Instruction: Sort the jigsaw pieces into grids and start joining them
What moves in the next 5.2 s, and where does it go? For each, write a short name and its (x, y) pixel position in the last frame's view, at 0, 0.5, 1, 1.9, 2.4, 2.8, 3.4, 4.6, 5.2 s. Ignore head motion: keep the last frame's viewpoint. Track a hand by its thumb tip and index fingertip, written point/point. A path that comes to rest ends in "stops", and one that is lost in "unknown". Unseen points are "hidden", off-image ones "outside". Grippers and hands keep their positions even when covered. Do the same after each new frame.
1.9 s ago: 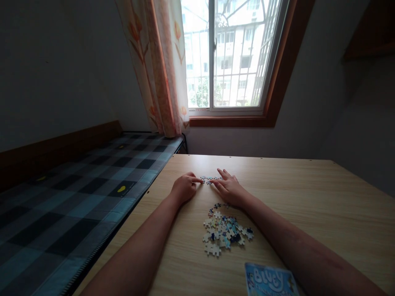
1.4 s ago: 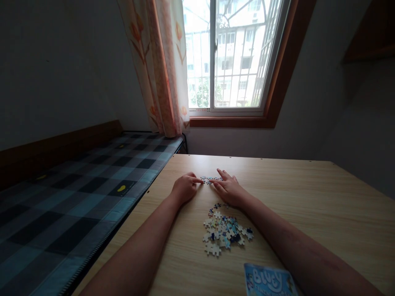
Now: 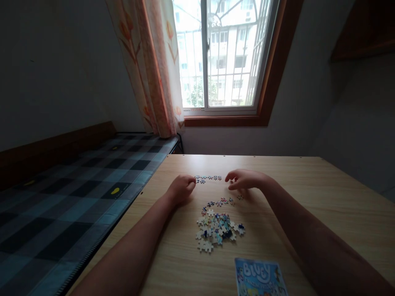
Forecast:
small multicolored jigsaw piece: hidden hidden hidden hidden hidden hidden (206, 210) (196, 202) (206, 188)
left hand: (192, 185)/(192, 192) (201, 201)/(195, 200) (204, 209)/(196, 201) (199, 218)/(194, 210) (204, 229)/(200, 218) (202, 227)/(201, 216) (200, 226)/(203, 214) (193, 206)/(193, 204) (202, 188)/(202, 191)
right hand: (231, 189)/(227, 183) (246, 195)/(230, 182) (240, 204)/(226, 182) (214, 211)/(211, 212) (220, 212)/(215, 214) (223, 213)/(216, 211) (209, 224)/(210, 218) (208, 224)/(197, 228) (210, 224)/(200, 230)

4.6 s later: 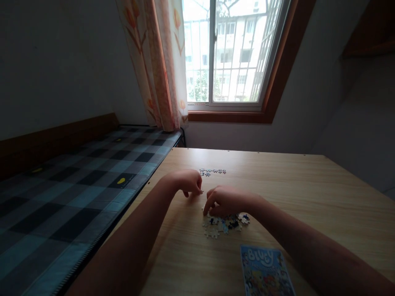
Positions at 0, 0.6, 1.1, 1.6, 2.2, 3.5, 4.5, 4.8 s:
small multicolored jigsaw piece: (201, 192) (211, 180) (215, 180) (215, 177) stops
light blue jigsaw piece: hidden (207, 213) (223, 181) (222, 178) (226, 182) stops
left hand: (199, 196)/(198, 194) (208, 180)/(207, 182) (214, 182)/(210, 185) (214, 182)/(214, 181) (215, 180)/(213, 183) (190, 168)/(194, 164) stops
right hand: (213, 213)/(203, 216) (216, 212)/(206, 218) (225, 182)/(222, 182) (225, 179)/(222, 179) (230, 170)/(226, 170) (220, 181)/(212, 181) (220, 176)/(216, 175) (222, 173)/(217, 172)

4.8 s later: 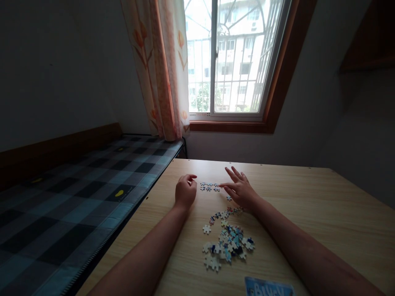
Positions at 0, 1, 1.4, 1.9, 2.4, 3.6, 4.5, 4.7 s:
light blue jigsaw piece: (229, 198) hidden hidden (229, 198) (223, 190) stops
left hand: (192, 182)/(196, 178) (193, 182)/(197, 179) (193, 182)/(197, 179) (192, 183)/(196, 179) (193, 183)/(197, 179) (193, 183)/(198, 180) (202, 192)/(204, 194) (204, 223)/(200, 224)
right hand: (224, 188)/(219, 187) (224, 190)/(218, 189) (224, 190)/(218, 189) (232, 197)/(230, 198) (228, 190)/(224, 190) (225, 191)/(223, 191) (228, 188)/(231, 194) (227, 191)/(233, 197)

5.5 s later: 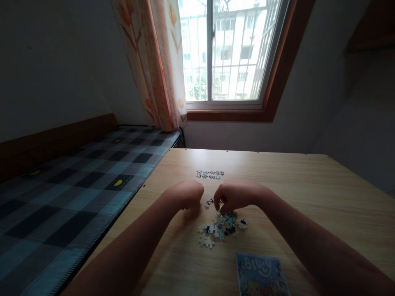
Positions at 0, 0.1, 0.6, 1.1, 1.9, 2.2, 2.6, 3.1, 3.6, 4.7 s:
small pastel jigsaw piece: hidden hidden hidden hidden hidden (219, 210) (220, 217) (225, 177) (220, 176) (221, 177)
left hand: (196, 211)/(195, 212) (195, 210)/(195, 211) (207, 211)/(196, 214) (218, 222)/(203, 213) (205, 211)/(194, 204) (207, 210)/(196, 203) (206, 209)/(195, 201) (197, 183)/(190, 184) (192, 170)/(189, 178) (192, 170)/(189, 178)
right hand: (224, 211)/(217, 211) (225, 212)/(219, 213) (220, 207)/(226, 205) (230, 206)/(229, 201) (226, 220)/(219, 216) (227, 221)/(220, 216) (224, 227)/(222, 221) (227, 177)/(224, 177) (223, 177)/(219, 175) (225, 178)/(223, 178)

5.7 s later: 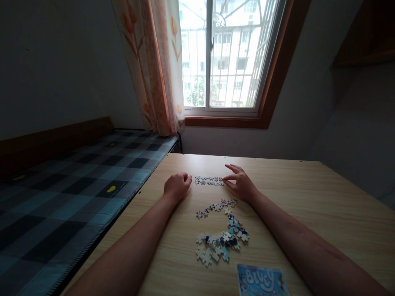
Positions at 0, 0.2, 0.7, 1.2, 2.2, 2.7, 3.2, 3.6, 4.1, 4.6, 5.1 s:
teal patterned jigsaw piece: hidden hidden hidden hidden hidden (230, 226) (240, 212) (237, 212) (236, 213) (195, 190) (196, 189)
left hand: (190, 177)/(187, 185) (190, 177)/(187, 185) (190, 176)/(187, 185) (191, 178)/(188, 185) (197, 192)/(193, 197) (199, 191)/(195, 198) (203, 193)/(199, 199) (237, 224)/(239, 221) (237, 224)/(240, 221) (195, 188)/(195, 189) (195, 193)/(197, 192)
right hand: (225, 181)/(222, 180) (224, 183)/(222, 184) (227, 176)/(227, 177) (236, 171)/(233, 172) (241, 224)/(234, 220) (235, 232)/(228, 230) (242, 215)/(242, 215) (239, 214)/(236, 211) (239, 218)/(235, 208) (247, 200)/(244, 199) (246, 202)/(241, 202)

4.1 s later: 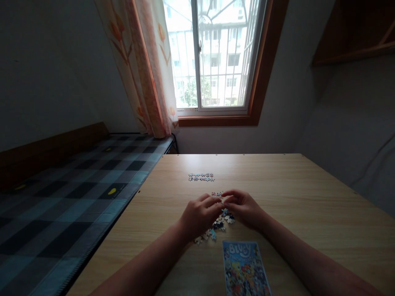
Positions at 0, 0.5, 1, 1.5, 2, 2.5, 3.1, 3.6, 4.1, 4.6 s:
teal patterned jigsaw piece: (222, 202) (189, 186) stops
blue and white jigsaw piece: hidden hidden hidden hidden hidden (194, 225) (194, 225) (182, 213) (182, 201) (193, 194)
left hand: (222, 211)/(226, 209) (189, 185)/(189, 185) (189, 189)/(191, 188) (187, 189)/(190, 185) (187, 188)/(190, 185) (188, 188)/(190, 185) (193, 218)/(179, 220) (180, 216)/(178, 218) (177, 203)/(181, 205) (188, 192)/(190, 193)
right hand: (225, 206)/(222, 198) (232, 191)/(230, 191) (232, 193)/(228, 194) stops

